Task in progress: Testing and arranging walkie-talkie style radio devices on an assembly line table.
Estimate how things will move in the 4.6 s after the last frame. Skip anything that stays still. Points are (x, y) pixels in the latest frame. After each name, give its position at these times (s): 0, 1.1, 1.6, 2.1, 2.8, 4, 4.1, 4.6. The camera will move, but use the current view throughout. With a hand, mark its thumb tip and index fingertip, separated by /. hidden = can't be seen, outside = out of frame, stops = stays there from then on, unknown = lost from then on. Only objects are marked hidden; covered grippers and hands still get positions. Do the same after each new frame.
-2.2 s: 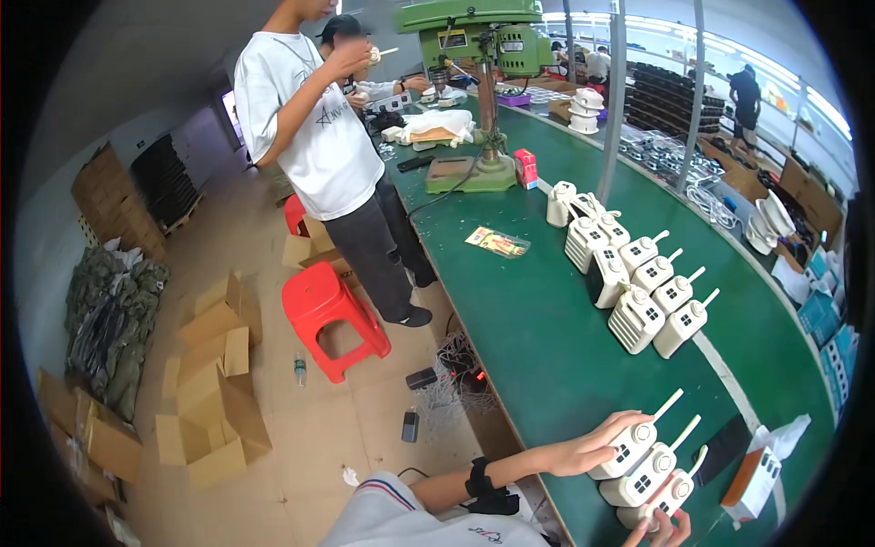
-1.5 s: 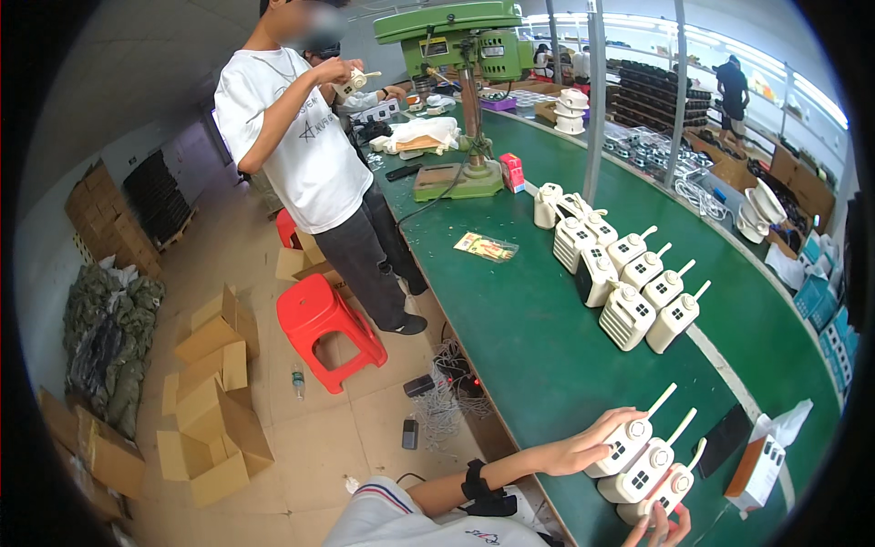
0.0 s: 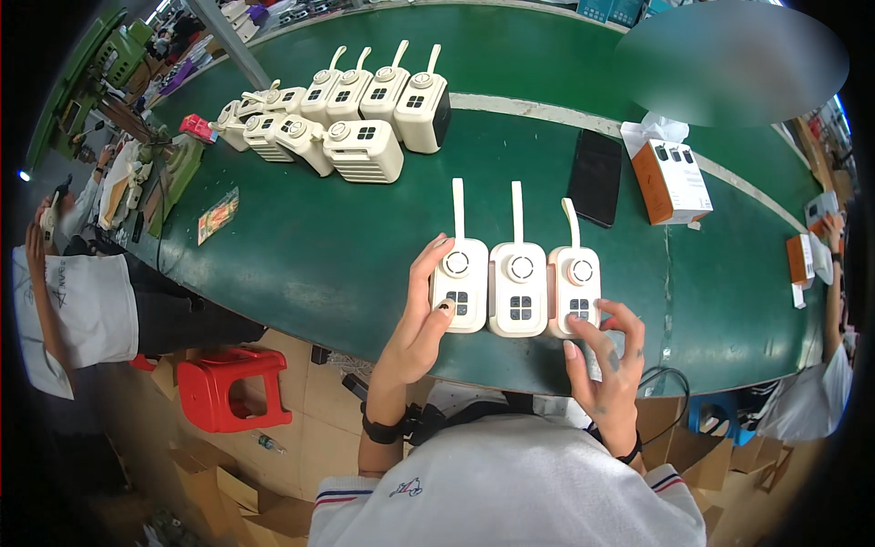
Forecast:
cream radio-style device with strap: (459, 284) (467, 276) (495, 284) (485, 281) (472, 279) (453, 286) stops
cream radio-style device with strap: (518, 289) (517, 288) (504, 288) (504, 287) (518, 284) (517, 294) (517, 294) (515, 107)
cream radio-style device with strap: (574, 290) (569, 292) (533, 283) (539, 282) (557, 288) (544, 311) (543, 309) (568, 129)
left hand: (445, 311)/(446, 243) (479, 340)/(497, 296) (458, 345)/(494, 314) (461, 349)/(490, 313) (467, 357)/(507, 315) (473, 335)/(419, 255) stops
right hand: (567, 348)/(574, 319) (566, 354)/(579, 324) (535, 347)/(550, 320) (536, 340)/(552, 314) (559, 347)/(567, 324) (530, 333)/(512, 239) (526, 336)/(510, 242) (526, 150)/(521, 69)

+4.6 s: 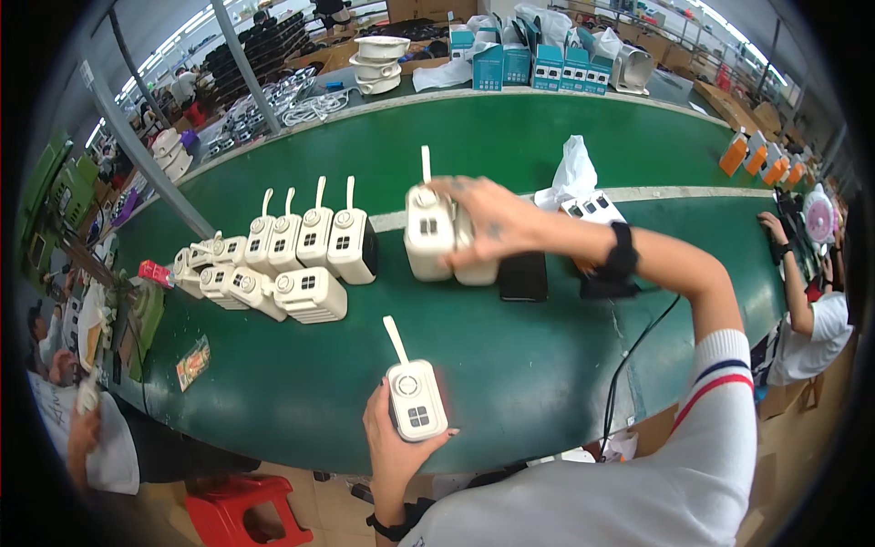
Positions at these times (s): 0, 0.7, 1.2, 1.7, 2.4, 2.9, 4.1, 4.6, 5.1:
cream radio-style device with strap: (416, 399) (417, 389) (411, 399) (411, 399) (461, 386) (471, 381) stops
cream radio-style device with strap: (429, 232) (412, 163) stops
cream radio-style device with strap: (474, 253) (477, 139) (611, 177) stops
cream radio-style device with strap: hidden (208, 395) (208, 395) (261, 398) (418, 406) stops
left hand: (453, 433)/(381, 382) (453, 427)/(388, 381) (295, 415)/(244, 397) (234, 399)/(238, 388) (415, 425)/(382, 379) (421, 426)/(393, 377) stops
right hand: (451, 263)/(430, 184) (469, 142)/(468, 95) (494, 120)/(488, 78) (467, 415)/(434, 370) (490, 430)/(472, 402) (492, 426)/(480, 403) (483, 425)/(480, 387) (485, 425)/(481, 398) (482, 424)/(473, 402)

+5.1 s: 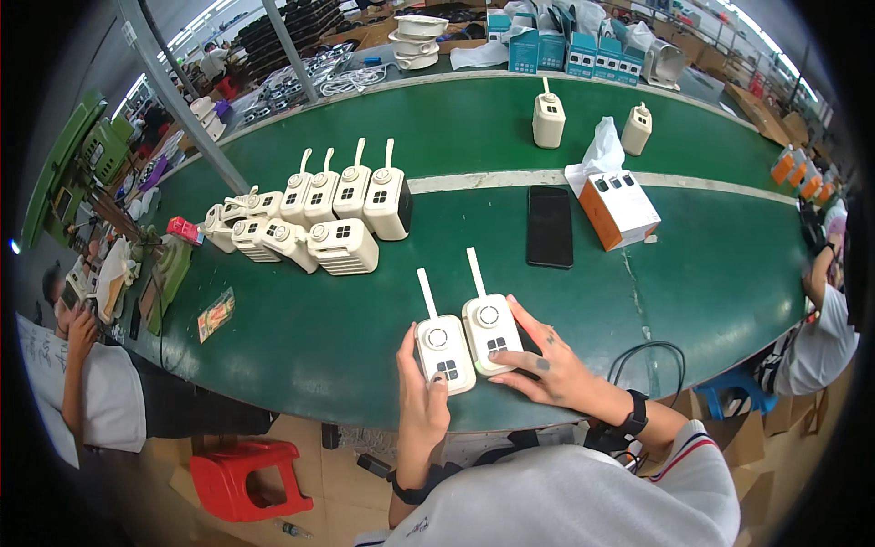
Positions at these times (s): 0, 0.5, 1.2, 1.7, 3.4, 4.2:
cream radio-style device with strap: (492, 334) (490, 334) (491, 335) (501, 127) (530, 117) (577, 142)
right hand: (498, 382)/(492, 357) (497, 382)/(492, 356) (506, 381)/(481, 316) (494, 137)/(502, 97) (525, 128)/(523, 114) (492, 212)/(480, 173)

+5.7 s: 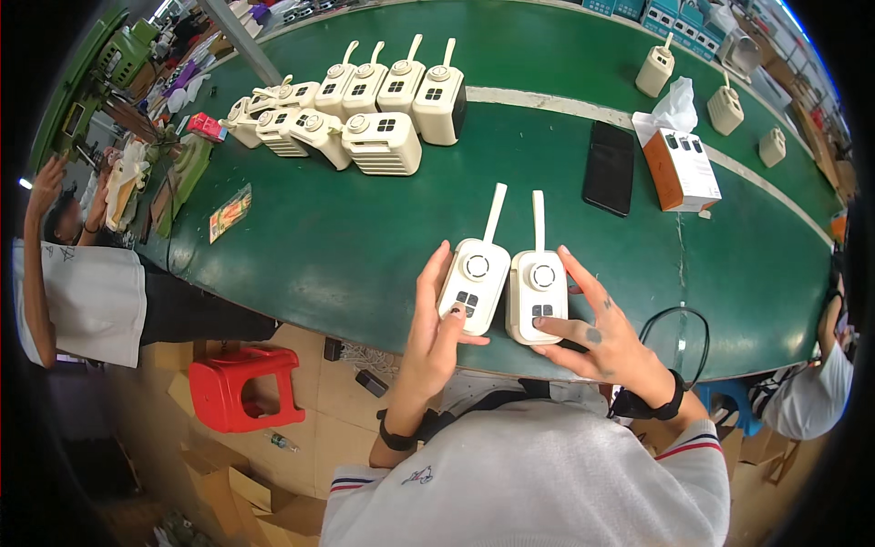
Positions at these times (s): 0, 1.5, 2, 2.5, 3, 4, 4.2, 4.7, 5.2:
cream radio-style device with strap: (537, 295) (536, 296) (535, 290) (535, 290) (535, 290) (540, 294) (540, 295) (543, 295) (569, 209)
left hand: (456, 311)/(442, 244) (465, 312)/(453, 258) (466, 311)/(454, 256) (464, 315)/(454, 257) (466, 316)/(453, 257) (465, 319)/(440, 264) stops
right hand: (542, 351)/(537, 325) (536, 354)/(548, 325) (504, 352)/(501, 307) (486, 339)/(482, 305) (499, 342)/(491, 316) (540, 338)/(535, 322) (543, 338)/(536, 322) (541, 343)/(538, 321) (558, 250)/(554, 172)

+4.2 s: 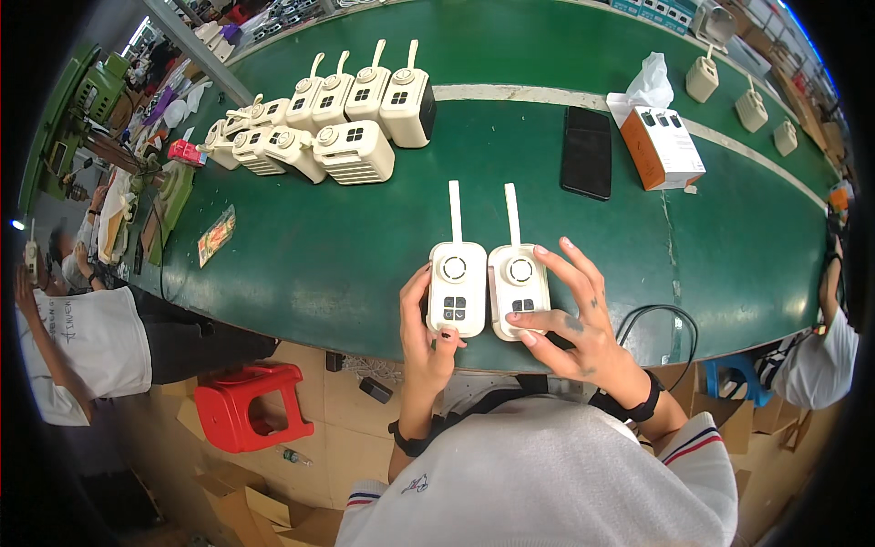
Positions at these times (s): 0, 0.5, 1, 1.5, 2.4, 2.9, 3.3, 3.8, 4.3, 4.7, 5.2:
cream radio-style device with strap: (520, 291) (520, 292) (546, 200) (579, 47) (656, 27) stops
cream radio-style device with strap: (457, 289) (457, 288) (456, 287) (447, 294) (509, 287) (526, 285) stops
left hand: (449, 325)/(425, 269) (449, 325)/(421, 268) (445, 324)/(424, 270) (438, 326)/(414, 274) (496, 319)/(479, 270) (500, 317)/(498, 274) (500, 541)/(655, 534) outside outside outside (528, 296)/(519, 217)
right hand: (530, 334)/(520, 318) (527, 339)/(522, 317) (537, 243)/(525, 164) (566, 50)/(587, 19) (555, 342)/(533, 286) (538, 336)/(522, 312) (548, 330)/(540, 306) (548, 331)/(540, 305) (550, 330)/(543, 305) (548, 328)/(542, 303) (547, 330)/(538, 309)

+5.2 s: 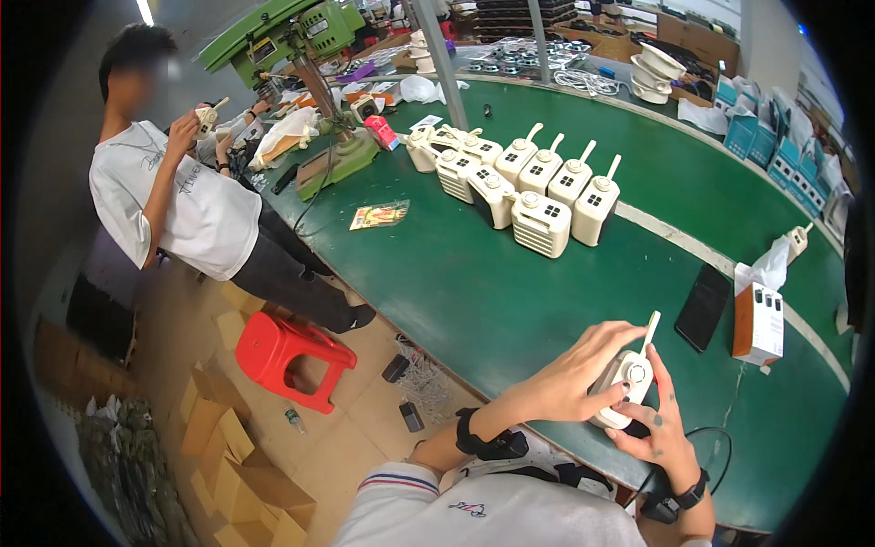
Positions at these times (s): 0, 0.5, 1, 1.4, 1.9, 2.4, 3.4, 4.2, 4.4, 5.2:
cream radio-style device with strap: (621, 387) (634, 386) (639, 388) (640, 388) (640, 389) (641, 389) (642, 389) (729, 202) (731, 188) (731, 188)
left hand: (619, 394)/(643, 332) (602, 408)/(617, 342) (597, 411)/(622, 340) (597, 410)/(621, 343) (600, 408)/(622, 345) (601, 410)/(623, 347) (604, 408)/(607, 345) (592, 387)/(601, 351) (596, 386)/(606, 352) (656, 385)/(662, 377)
right hand: (610, 433)/(614, 412) (604, 436)/(634, 391) (603, 437)/(634, 385) (603, 437)/(630, 387) (603, 437)/(629, 386) (603, 438)/(633, 382) (599, 437)/(646, 358) (689, 215)/(719, 184) (693, 227)/(713, 208) (646, 375)/(647, 360)

